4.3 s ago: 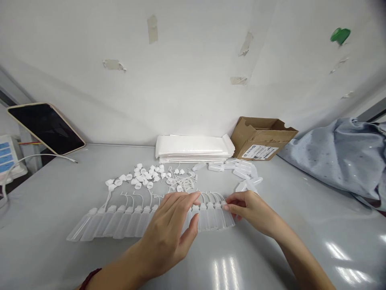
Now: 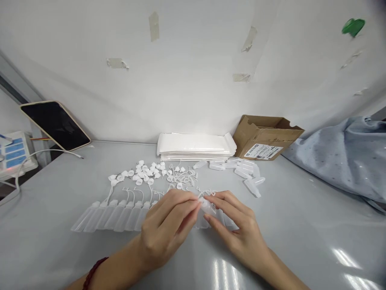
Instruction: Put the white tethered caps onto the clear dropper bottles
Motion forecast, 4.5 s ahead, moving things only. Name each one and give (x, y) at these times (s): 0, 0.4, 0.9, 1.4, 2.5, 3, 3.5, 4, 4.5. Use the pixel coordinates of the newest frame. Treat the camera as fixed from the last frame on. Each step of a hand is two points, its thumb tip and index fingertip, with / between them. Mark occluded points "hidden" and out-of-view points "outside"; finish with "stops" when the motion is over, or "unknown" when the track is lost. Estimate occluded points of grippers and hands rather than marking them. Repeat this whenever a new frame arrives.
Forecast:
clear dropper bottle: (209, 209) (210, 206) (210, 208) (212, 209) (215, 218) (237, 206) (235, 215) (236, 216) (239, 214)
white tethered cap: (201, 199) (206, 199) (208, 200) (216, 192) (216, 200) (237, 193) (236, 196) (235, 199) (234, 202)
left hand: (193, 205)/(203, 205) (194, 222)/(209, 212) (193, 232)/(213, 218) (210, 224)/(211, 197) (220, 232)/(219, 203) (247, 216)/(235, 197) (238, 219)/(232, 205) (240, 222)/(232, 208) (197, 189)/(198, 186)
right hand: (210, 214)/(201, 199) (212, 214)/(205, 197) (212, 214)/(206, 199) (218, 211)/(208, 195) (217, 202)/(213, 216) (236, 197)/(253, 213) (237, 206)/(248, 216) (238, 206)/(245, 220) (239, 200)/(249, 219)

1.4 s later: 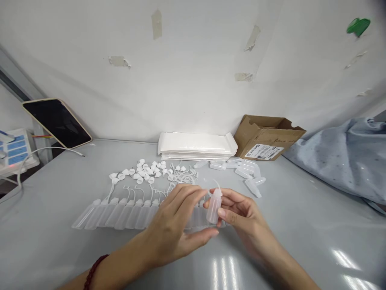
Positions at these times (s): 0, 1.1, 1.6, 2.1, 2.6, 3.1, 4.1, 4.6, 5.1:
clear dropper bottle: (213, 208) (215, 218) (237, 205) (234, 214) (234, 215) (238, 214) (235, 214) (235, 215) (233, 212)
white tethered cap: (217, 192) (217, 199) (237, 193) (236, 196) (234, 198) (233, 201) hidden hidden (230, 201)
left hand: (211, 224)/(212, 196) (221, 231)/(220, 203) (248, 216)/(236, 197) (238, 218)/(233, 205) (241, 222)/(233, 208) (198, 189)/(199, 185) (243, 228)/(234, 212) (239, 225)/(233, 209) (242, 224)/(229, 198)
right hand: (219, 210)/(209, 194) (218, 201)/(214, 215) (237, 197)/(254, 213) (237, 206)/(249, 216) (239, 206)/(246, 220) (240, 200)/(250, 219) (244, 207)/(237, 209) (242, 206)/(239, 210) (236, 205)/(235, 199)

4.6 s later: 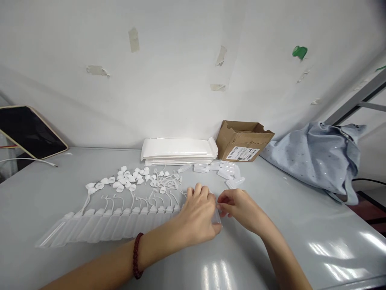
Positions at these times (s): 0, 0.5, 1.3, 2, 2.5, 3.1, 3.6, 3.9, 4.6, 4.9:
clear dropper bottle: (232, 185) (232, 185) (232, 185) (232, 185) (232, 185) (232, 185) (229, 185) (231, 187) (207, 189) (189, 201)
white tethered cap: hidden hidden hidden (181, 177) (176, 171) (176, 173) (176, 175) (167, 173) (161, 183) (167, 190)
left hand: (219, 224)/(214, 209) (220, 223)/(210, 199) (170, 182)/(176, 181) (180, 177)/(183, 179) (173, 173)/(177, 173) (174, 176)/(177, 176) (173, 177)/(178, 178) (165, 176)/(168, 177) (157, 185)/(158, 185) (157, 199)/(167, 198)
right hand: (221, 205)/(219, 210) (216, 205)/(215, 200) (216, 202)/(218, 199) (214, 204)/(216, 201) (214, 205)/(216, 201) (215, 198)/(216, 199) (229, 188)/(228, 190) (232, 191)/(232, 187) (205, 187)/(206, 186) (198, 192)/(193, 198)

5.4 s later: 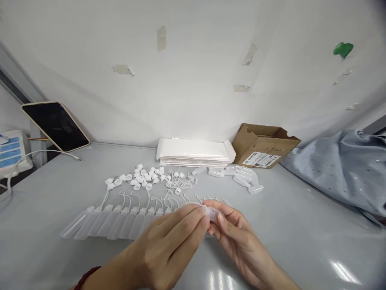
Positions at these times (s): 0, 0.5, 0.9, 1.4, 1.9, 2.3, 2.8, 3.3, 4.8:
clear dropper bottle: (213, 214) (214, 214) (218, 218) (214, 227) (212, 235) (234, 225) (250, 223) (246, 225) (247, 222)
white tethered cap: (206, 209) (212, 206) (217, 202) (215, 209) (214, 215) (233, 206) (247, 207) (242, 209) hidden
left hand: (194, 243)/(209, 226) (196, 244)/(210, 228) (206, 234)/(217, 227) (209, 231)/(216, 207) (210, 236)/(216, 214) (239, 238)/(232, 209) (255, 235)/(240, 212) (250, 236)/(235, 215) (203, 193)/(207, 193)
right hand: (217, 213)/(204, 204) (213, 223)/(197, 210) (218, 213)/(204, 206) (214, 220)/(200, 217) (216, 217)/(209, 220) (233, 208)/(228, 215) (250, 208)/(262, 225) (250, 209)/(254, 228) (246, 213)/(244, 224)

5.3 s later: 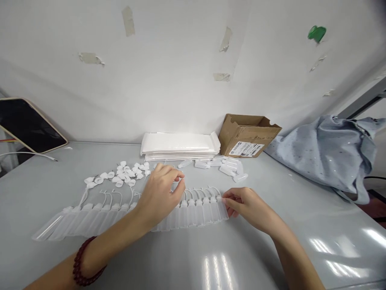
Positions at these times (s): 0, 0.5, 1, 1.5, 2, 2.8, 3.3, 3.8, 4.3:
clear dropper bottle: (185, 164) (185, 164) (185, 164) (186, 167) (188, 165) (183, 197) (183, 205) (181, 212) (217, 209)
white tethered cap: hidden hidden (184, 167) (166, 173) (162, 171) (173, 192) (182, 187) (181, 194) (216, 195)
left hand: (181, 179)/(185, 181) (176, 172)/(178, 175) (181, 167)/(183, 173) (164, 175)/(167, 177) (158, 173)/(162, 176) (174, 197)/(172, 186) (182, 221)/(180, 184) (180, 219)/(180, 196) (220, 223)/(215, 199)
right hand: (224, 199)/(222, 208) (229, 196)/(229, 207) (230, 186)/(232, 201) (195, 167)/(185, 171) (184, 168)/(181, 164) (185, 203)/(170, 188) (185, 202)/(174, 189) (186, 203)/(172, 196) (219, 197)/(212, 197)

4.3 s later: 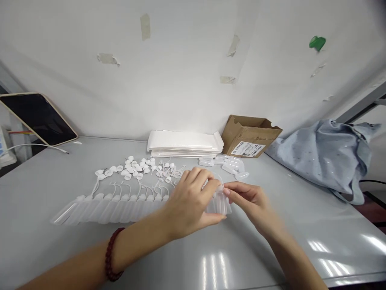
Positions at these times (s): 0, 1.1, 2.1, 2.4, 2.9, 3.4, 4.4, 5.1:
clear dropper bottle: (221, 201) (233, 204) (233, 203) (232, 203) (233, 202) (232, 202) (234, 203) (237, 203)
white tethered cap: (221, 188) (230, 193) (228, 193) (228, 193) (230, 192) (227, 193) (231, 192) (233, 193)
left hand: (224, 213)/(220, 191) (236, 210)/(225, 196) (185, 181)/(179, 170) (178, 177)/(174, 172) (172, 173)/(169, 169) (169, 171)/(167, 169) (167, 174)/(168, 177) (164, 171)/(165, 174)
right hand: (224, 189)/(216, 190) (231, 193)/(228, 199) (232, 194)/(229, 200) (232, 193)/(228, 197) (234, 192)/(233, 199) (231, 195)/(229, 199) (235, 193)/(233, 195) (236, 193)/(235, 194)

